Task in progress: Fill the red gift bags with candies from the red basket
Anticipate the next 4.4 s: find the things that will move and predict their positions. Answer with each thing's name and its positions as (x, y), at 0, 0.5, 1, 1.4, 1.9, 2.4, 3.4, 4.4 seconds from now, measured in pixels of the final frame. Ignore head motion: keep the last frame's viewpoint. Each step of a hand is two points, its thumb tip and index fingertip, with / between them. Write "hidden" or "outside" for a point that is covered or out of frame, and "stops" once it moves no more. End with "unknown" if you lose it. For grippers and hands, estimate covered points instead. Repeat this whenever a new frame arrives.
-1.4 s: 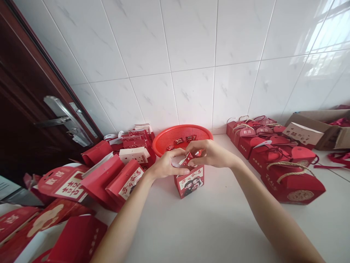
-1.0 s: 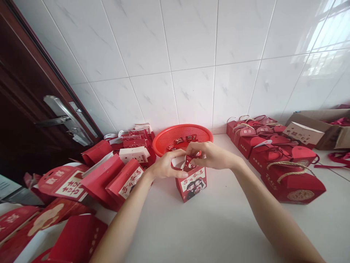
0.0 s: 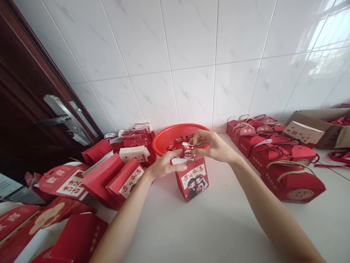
red gift bag with cartoon couple: (192, 180) (193, 180) (193, 181) (193, 182) (193, 184) (193, 186) (191, 189) (197, 184)
handful of red wrapped candies: (189, 150) (194, 152) (191, 158) (195, 159) hidden hidden hidden hidden
left hand: (188, 167)/(194, 158) (191, 162)/(193, 160) (190, 171)/(193, 159) (188, 169)/(196, 159) (186, 163)/(196, 159) (187, 162)/(196, 157) (190, 162)/(196, 162) (194, 163)/(196, 149)
right hand: (191, 153)/(197, 147) (195, 156)/(191, 152) (198, 158)/(189, 154) (196, 163)/(191, 163) (195, 167)/(192, 177) (186, 172)/(187, 183) (179, 203)/(187, 187) (205, 166)/(214, 172)

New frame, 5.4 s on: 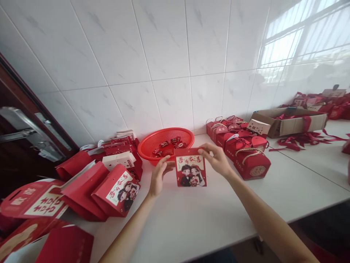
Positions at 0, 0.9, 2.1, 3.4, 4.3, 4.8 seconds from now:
red gift bag with cartoon couple: (190, 168) (273, 143) (262, 137) stops
red gift bag with cartoon couple: (116, 191) (116, 191) (127, 195) (161, 175) (166, 182) (166, 182)
left hand: (167, 162)/(171, 157) (182, 175)/(185, 178) (194, 200)/(196, 192) (149, 163)/(149, 160) (166, 160)/(168, 162) (168, 161)/(170, 148)
right hand: (199, 149)/(200, 153) (282, 137)/(280, 136) (114, 185)/(120, 183) (174, 132)/(172, 133) (176, 150)/(177, 151) (174, 158)/(175, 159)

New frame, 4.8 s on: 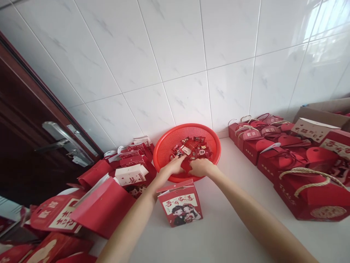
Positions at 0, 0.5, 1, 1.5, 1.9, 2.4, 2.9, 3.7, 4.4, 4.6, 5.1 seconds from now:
red plastic basket: (187, 150) (182, 147) (181, 145) (178, 144) (181, 140) stops
handful of red wrapped candies: hidden hidden hidden hidden hidden hidden hidden hidden (194, 157) (193, 165) (199, 171)
left hand: (184, 172)/(186, 155) (181, 167)/(181, 156) (179, 161)/(182, 154) (183, 157)/(182, 149) (192, 159)/(186, 146) (194, 155)/(195, 152) (169, 147)/(169, 140) (180, 148)/(182, 145) (191, 156)/(192, 152) (184, 156)/(186, 153) (182, 163)/(185, 160)
right hand: (190, 171)/(191, 170) (193, 169)/(190, 167) (198, 156)/(194, 156) (204, 148)/(209, 141) (201, 152)/(200, 150) (203, 150)/(203, 150) (204, 150)/(204, 150) (205, 149)/(204, 150) (191, 160)/(194, 160) (192, 166)/(196, 168) (195, 172)/(198, 172)

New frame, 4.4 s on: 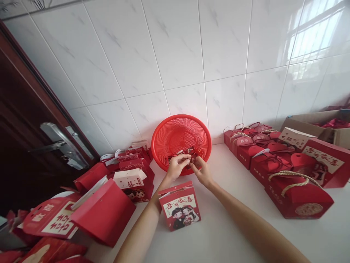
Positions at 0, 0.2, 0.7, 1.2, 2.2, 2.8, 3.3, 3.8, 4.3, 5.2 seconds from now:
handful of red wrapped candies: (192, 161) (191, 168) (197, 174) (201, 171) (199, 173) (200, 172) (198, 174) (197, 173) (199, 176) (199, 176)
left hand: (189, 159)/(190, 156) (183, 160)/(184, 157) (180, 167)/(183, 164) (196, 157)/(196, 150) (195, 157)/(197, 155) (193, 155)/(195, 159) (192, 170)/(190, 178) (197, 172)/(197, 175) (168, 149)/(168, 147) (179, 159)/(181, 154)
right hand: (190, 163)/(192, 164) (190, 170)/(194, 172) (193, 175)/(196, 175) (196, 171)/(195, 170) (198, 174)/(200, 173) (197, 171)/(199, 171) (200, 168)/(199, 172) (195, 172)/(196, 175) stops

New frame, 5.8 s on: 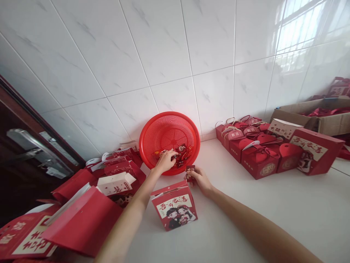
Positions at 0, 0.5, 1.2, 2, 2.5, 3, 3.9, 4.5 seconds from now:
left hand: (174, 159)/(180, 155) (184, 157)/(185, 152) (185, 165)/(187, 161) (189, 168)/(186, 166) (181, 157)/(183, 156) (179, 157)/(182, 151) (186, 166)/(187, 167) (173, 164)/(175, 163)

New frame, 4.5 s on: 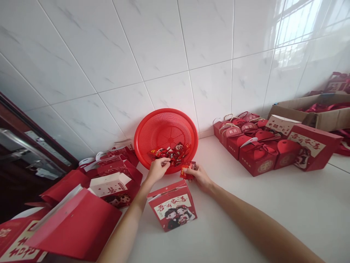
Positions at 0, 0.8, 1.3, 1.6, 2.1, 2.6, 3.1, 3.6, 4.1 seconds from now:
red gift bag with cartoon couple: (173, 207) (173, 207) (173, 207) (173, 207) (173, 207) (173, 207) (173, 207) (173, 207) (180, 215)
handful of red wrapped candies: (188, 171) (188, 171) (188, 170) (188, 170) (190, 170) (175, 167) (178, 165) (189, 159) (187, 166)
red and white wrapped candy: hidden hidden hidden (175, 163) (162, 159) (153, 171) (163, 177) (171, 168) (171, 185)
left hand: (170, 163)/(172, 161) (174, 162)/(176, 161) (177, 163)/(180, 159) (179, 164)/(181, 159) (161, 155)/(163, 152) (156, 179)/(148, 161) (159, 180)/(158, 165) (157, 186)/(160, 187) (165, 202)/(173, 191)
right hand: (182, 169)/(186, 171) (182, 170)/(186, 171) (182, 172)/(185, 172) (183, 172)/(184, 171) (185, 169)/(186, 170) (166, 163)/(169, 164) (163, 180)/(171, 175) (176, 167)/(183, 164) (176, 187)/(177, 175)

